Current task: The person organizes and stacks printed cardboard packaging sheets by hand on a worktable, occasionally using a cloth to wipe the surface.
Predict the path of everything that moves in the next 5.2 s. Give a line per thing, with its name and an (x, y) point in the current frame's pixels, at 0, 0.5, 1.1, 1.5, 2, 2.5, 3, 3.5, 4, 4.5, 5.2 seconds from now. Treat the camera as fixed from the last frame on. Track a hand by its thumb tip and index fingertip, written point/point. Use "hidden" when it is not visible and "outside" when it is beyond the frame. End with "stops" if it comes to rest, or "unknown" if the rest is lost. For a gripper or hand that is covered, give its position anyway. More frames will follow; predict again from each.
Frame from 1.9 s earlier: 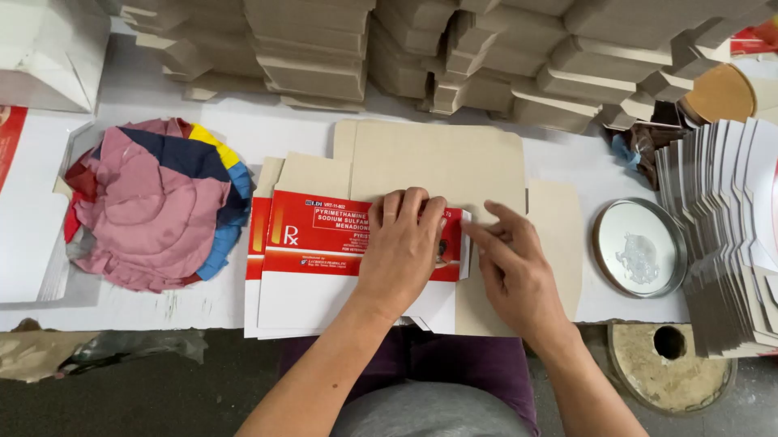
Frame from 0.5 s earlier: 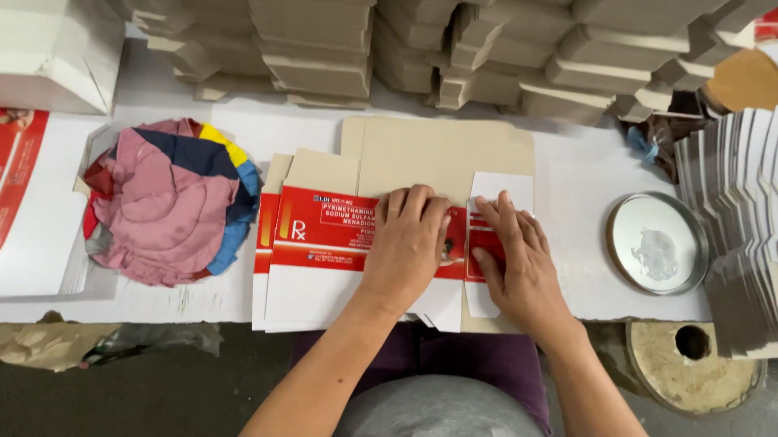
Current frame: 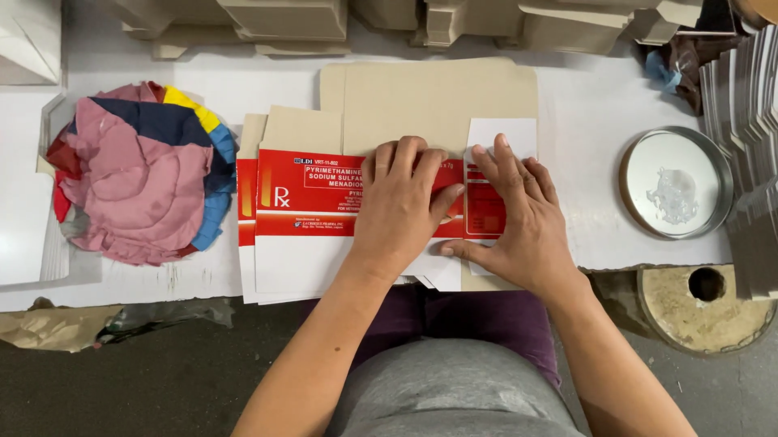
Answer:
red and white flat carton: hidden hidden hidden outside (398, 181) (416, 179) (420, 184) (403, 190) (419, 188) (422, 184) (415, 179)
left hand: (465, 191)/(442, 159) (484, 252)/(469, 183) (475, 242)/(462, 162) (464, 233)/(440, 148) (368, 160)/(350, 112) (324, 164)/(317, 139) (363, 181)/(370, 131) (444, 178)/(434, 153) (448, 175)/(440, 146) stops
right hand: (439, 258)/(486, 148) (500, 197)/(515, 134) (509, 105)/(590, 3) outside (461, 209)/(497, 120) (434, 239)/(477, 132) (431, 253)/(477, 138) (615, 216)/(695, 173) (630, 216)/(684, 181) (508, 198)/(496, 166) (495, 215)/(475, 189)

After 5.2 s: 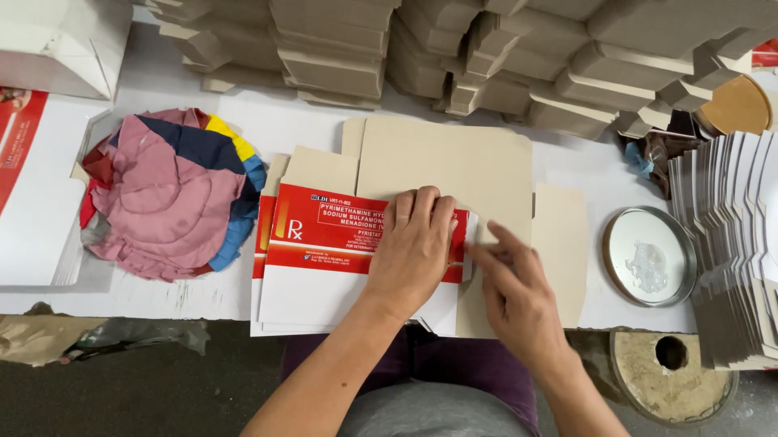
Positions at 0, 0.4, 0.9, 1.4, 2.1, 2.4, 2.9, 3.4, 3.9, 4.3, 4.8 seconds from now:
multicolored round cloth: (171, 193) (171, 193) (171, 193) (171, 193) (171, 193) (171, 193) (167, 196) (403, 283) (403, 285) (237, 252) (196, 202)
red and white flat carton: (419, 228) (420, 231) (418, 231) (422, 231) (405, 232) (404, 231) (408, 234) (411, 240) (409, 235) (409, 229) (403, 230)
left hand: (453, 226)/(447, 201) (453, 223)/(446, 202) (453, 221)/(447, 203) (438, 233)/(443, 208) (456, 231)/(444, 207) (457, 233)/(444, 211) (201, 191)/(168, 167) (448, 280)/(451, 222) (460, 280)/(461, 220) (272, 214)/(268, 166) (455, 265)/(457, 222)
right hand: (491, 270)/(475, 243) (490, 299)/(469, 262) (492, 313)/(470, 284) (612, 290)/(660, 244) (443, 285)/(488, 208) (433, 310)/(492, 209) (478, 266)/(501, 211) (479, 268)/(499, 212) (484, 267)/(503, 211) (456, 276)/(496, 210) (439, 304)/(489, 207)

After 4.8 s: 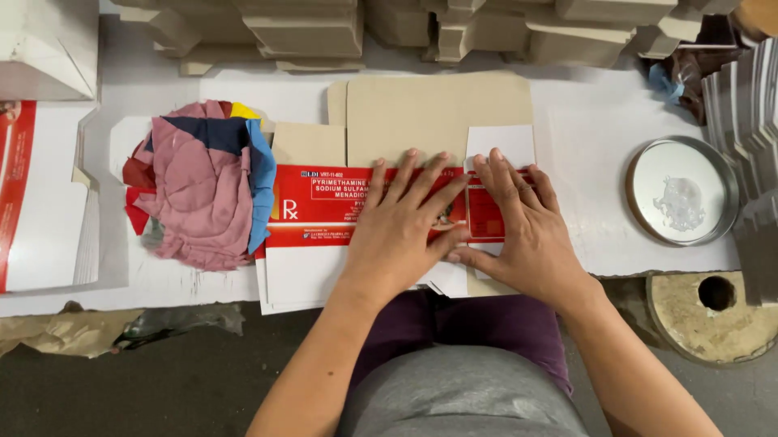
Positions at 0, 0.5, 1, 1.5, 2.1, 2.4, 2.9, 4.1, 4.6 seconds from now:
red and white flat carton: hidden hidden (417, 113) (405, 186) (417, 185) (418, 199) (414, 197) (422, 186) (418, 187)
left hand: (462, 222)/(461, 176) (474, 244)/(462, 172) (444, 225)/(431, 176) (279, 158)/(279, 125) (349, 189)/(333, 163) (409, 192)/(415, 159) (448, 184)/(435, 163) (460, 181)/(446, 160) (457, 179)/(444, 160)
right hand: (448, 263)/(492, 155) outside (469, 258)/(447, 247) (454, 222)/(490, 124) (450, 257)/(472, 135) (444, 254)/(471, 142) (652, 226)/(702, 190) (497, 199)/(479, 174) (500, 241)/(477, 214)

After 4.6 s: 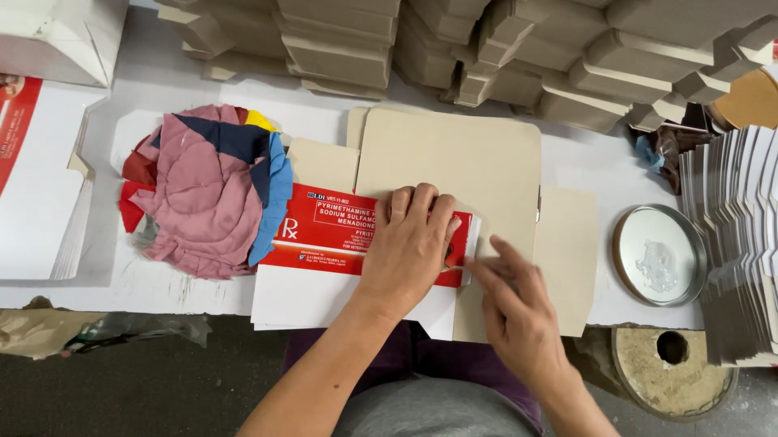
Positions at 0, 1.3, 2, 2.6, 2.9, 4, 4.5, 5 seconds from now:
left hand: (458, 224)/(447, 204) (456, 224)/(446, 207) (436, 240)/(444, 209) (444, 225)/(442, 211) (454, 224)/(445, 210) (453, 220)/(435, 207) (453, 215)/(434, 203) (402, 238)/(362, 177)
right hand: (493, 287)/(474, 260) (494, 260)/(476, 225) (556, 298)/(602, 228) (466, 264)/(512, 204) (429, 310)/(497, 208) (432, 300)/(499, 208) (432, 302)/(494, 209) (429, 317)/(500, 210)

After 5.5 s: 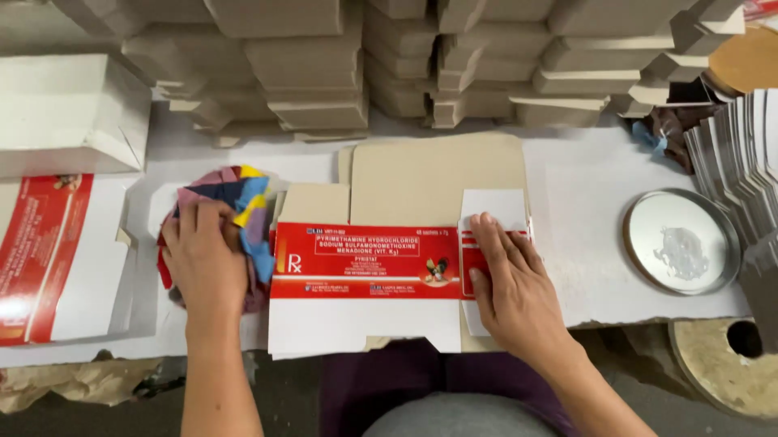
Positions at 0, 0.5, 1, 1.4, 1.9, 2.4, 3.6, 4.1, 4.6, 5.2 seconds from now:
multicolored round cloth: (219, 237) (227, 226) (398, 268) (398, 258) (396, 257) (244, 254) (379, 248) (375, 249) (334, 279) (205, 219)
left hand: (241, 230)/(229, 210) (240, 187)/(206, 178) (465, 279)/(448, 218) (455, 262)/(451, 215) (456, 269)/(456, 229) (256, 251)/(251, 234) (438, 266)/(440, 247) (433, 287)/(432, 266) (360, 322)/(386, 300) (354, 251)/(340, 214)
right hand: (479, 270)/(486, 217) (476, 269)/(486, 214) (480, 273)/(490, 217) (479, 272)/(488, 215) (478, 274)/(489, 216) (479, 269)/(488, 213) (479, 271)/(489, 215) (480, 273)/(490, 213) (480, 269)/(490, 213) (440, 311)/(487, 214)

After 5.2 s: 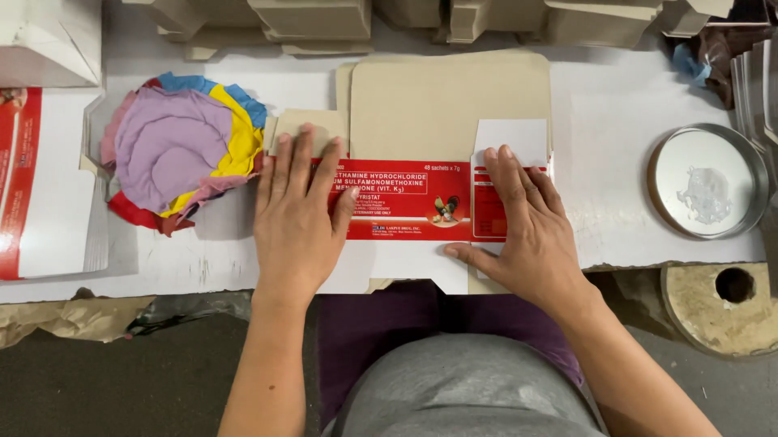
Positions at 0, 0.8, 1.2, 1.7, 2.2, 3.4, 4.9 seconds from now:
red and white flat carton: hidden hidden (427, 166) (421, 172) (431, 183) (437, 174) (424, 173)
left hand: (354, 189)/(339, 146) (306, 183)/(287, 130) (124, 171)/(131, 124) (360, 175)/(343, 153) (412, 176)/(418, 130) (461, 167)/(450, 142) (458, 166)/(449, 143)
right hand: (446, 256)/(508, 149) outside (491, 274)/(445, 255) (450, 248)/(496, 128) (450, 245)/(496, 137) (536, 204)/(533, 170) (506, 189)/(480, 154)

